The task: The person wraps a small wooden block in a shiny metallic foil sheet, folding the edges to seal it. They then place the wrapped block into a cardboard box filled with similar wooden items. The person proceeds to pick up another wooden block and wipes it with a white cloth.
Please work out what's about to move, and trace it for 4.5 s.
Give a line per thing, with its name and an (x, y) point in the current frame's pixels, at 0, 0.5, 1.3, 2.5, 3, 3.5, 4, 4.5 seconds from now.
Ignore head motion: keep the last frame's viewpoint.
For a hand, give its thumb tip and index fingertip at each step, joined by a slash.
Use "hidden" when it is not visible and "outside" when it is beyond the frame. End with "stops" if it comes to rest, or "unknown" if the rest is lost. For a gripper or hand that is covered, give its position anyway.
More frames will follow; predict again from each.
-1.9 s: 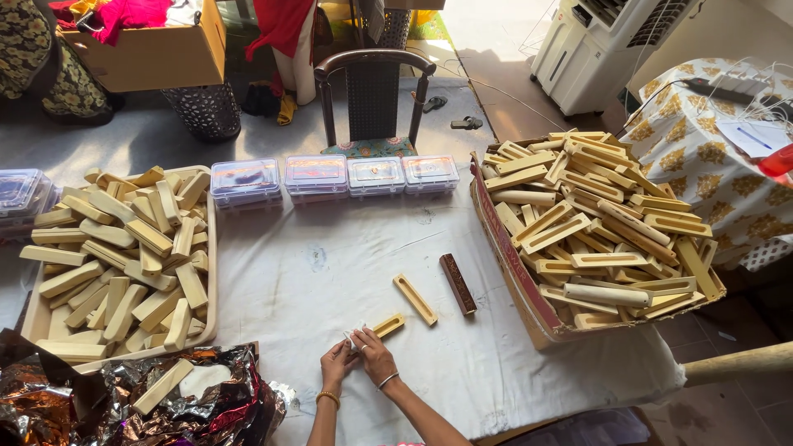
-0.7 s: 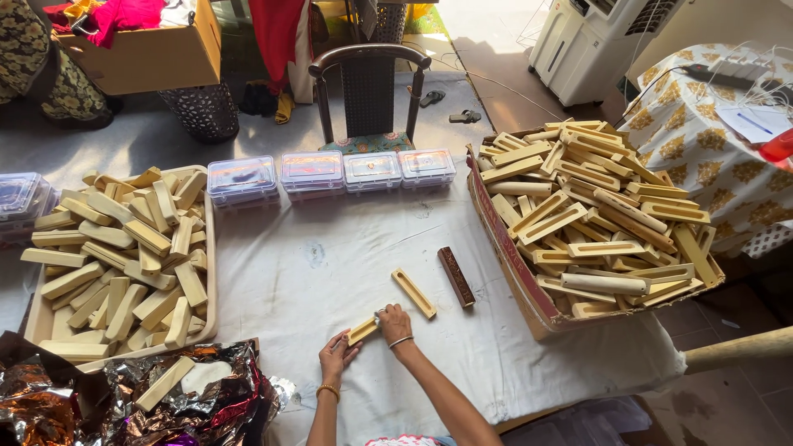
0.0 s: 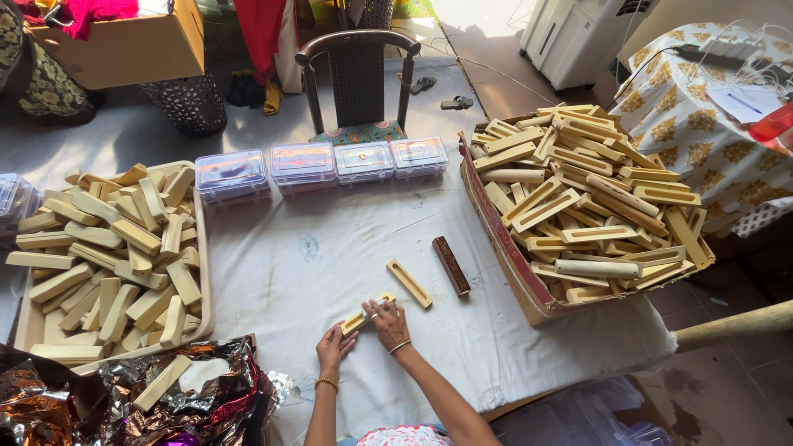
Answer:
grooved light wooden block: (362, 317) (371, 310) (374, 311) (368, 302) (376, 322) (371, 314) (368, 324) (363, 335)
small white cloth: (370, 311) (343, 325) (353, 324) (382, 291) (385, 304) (388, 284) (374, 317) (359, 314)
left hand: (338, 323)/(345, 319) (341, 324)/(344, 318) (342, 315)/(348, 328) (369, 306)/(371, 311) (379, 319)/(372, 321) (370, 317)/(374, 335) (366, 333)/(362, 348) (361, 341)/(365, 363)
right hand: (379, 317)/(362, 299) (343, 335)/(334, 318) (356, 330)/(350, 313) (400, 294)/(370, 295) (382, 298)/(378, 298) (380, 286)/(383, 277) (367, 305)/(360, 311) (361, 307)/(373, 284)

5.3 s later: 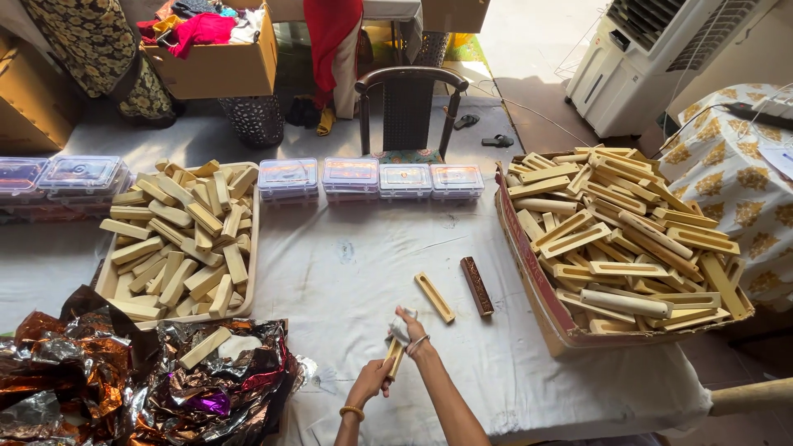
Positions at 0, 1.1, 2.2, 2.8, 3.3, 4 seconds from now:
small white cloth: (400, 332) (406, 313) (421, 308) (428, 310) (415, 316) (414, 322)
left hand: (393, 356)/(392, 378) (384, 344)/(386, 367) (392, 341)/(389, 367) (393, 342)/(391, 365) (386, 342)/(381, 364) (389, 338)/(383, 361)
right hand: (396, 306)/(394, 314) (407, 293)/(402, 296) (417, 293)/(416, 296) (421, 298)/(419, 300) (411, 304)/(409, 304) (410, 308)/(408, 312)

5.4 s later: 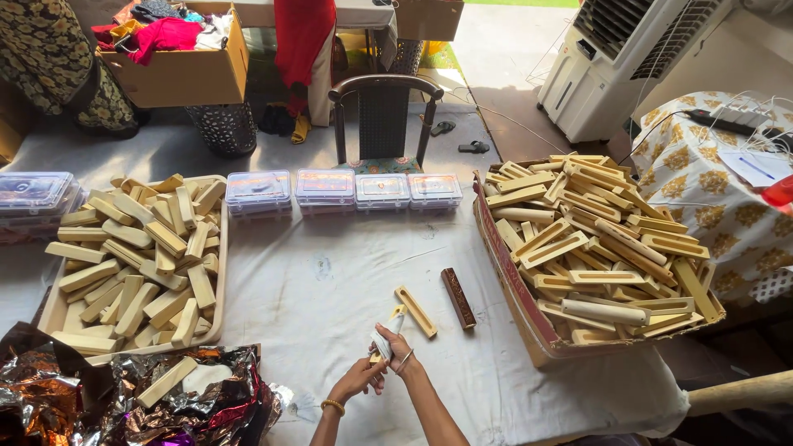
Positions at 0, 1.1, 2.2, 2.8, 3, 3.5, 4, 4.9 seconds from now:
grooved light wooden block: (384, 341) (382, 346) (352, 348) (376, 346) (383, 350) (382, 350) (382, 355) (391, 357)
small white cloth: (388, 334) (389, 335) (382, 350) (402, 333) (405, 334) (409, 325) (410, 329) (420, 327)
left hand: (387, 359)/(384, 375) (389, 361)/(378, 362) (335, 340)/(330, 341) (366, 348)/(364, 356) (369, 349)/(366, 370) (371, 346)/(372, 374) (373, 354)/(367, 381) (383, 353)/(379, 382)
right hand: (378, 322)/(377, 331) (387, 320)/(384, 327) (368, 348)/(377, 350) (403, 315)/(399, 323) (407, 315)/(405, 323) (405, 311)/(402, 315) (410, 308)/(406, 322) (410, 310)/(412, 319)

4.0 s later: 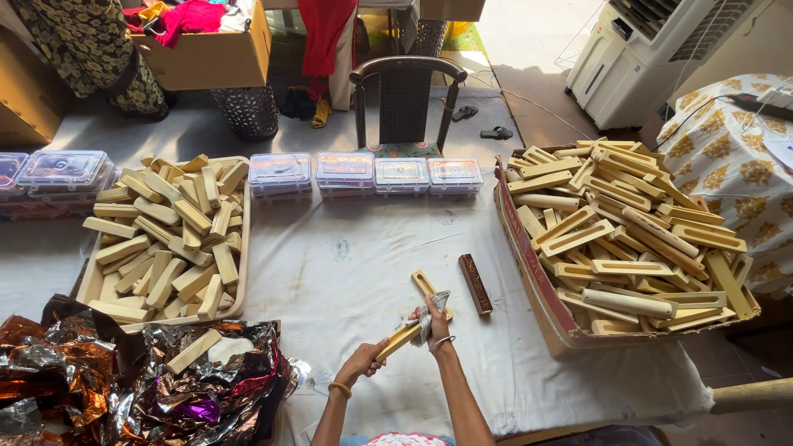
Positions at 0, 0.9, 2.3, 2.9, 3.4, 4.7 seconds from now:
small white cloth: (428, 316) (438, 314) (420, 321) (424, 321) (426, 322) (382, 337)
left hand: (390, 338)/(383, 364) (400, 338)/(394, 366) (397, 335)/(400, 350) (394, 350)/(384, 353) (393, 341)/(390, 369) (378, 347)/(373, 332)
right hand: (428, 295)/(423, 309) (428, 297)/(429, 306) (414, 309)/(410, 314) (419, 308)/(415, 309) (422, 304)/(418, 316) (397, 336)/(391, 327)

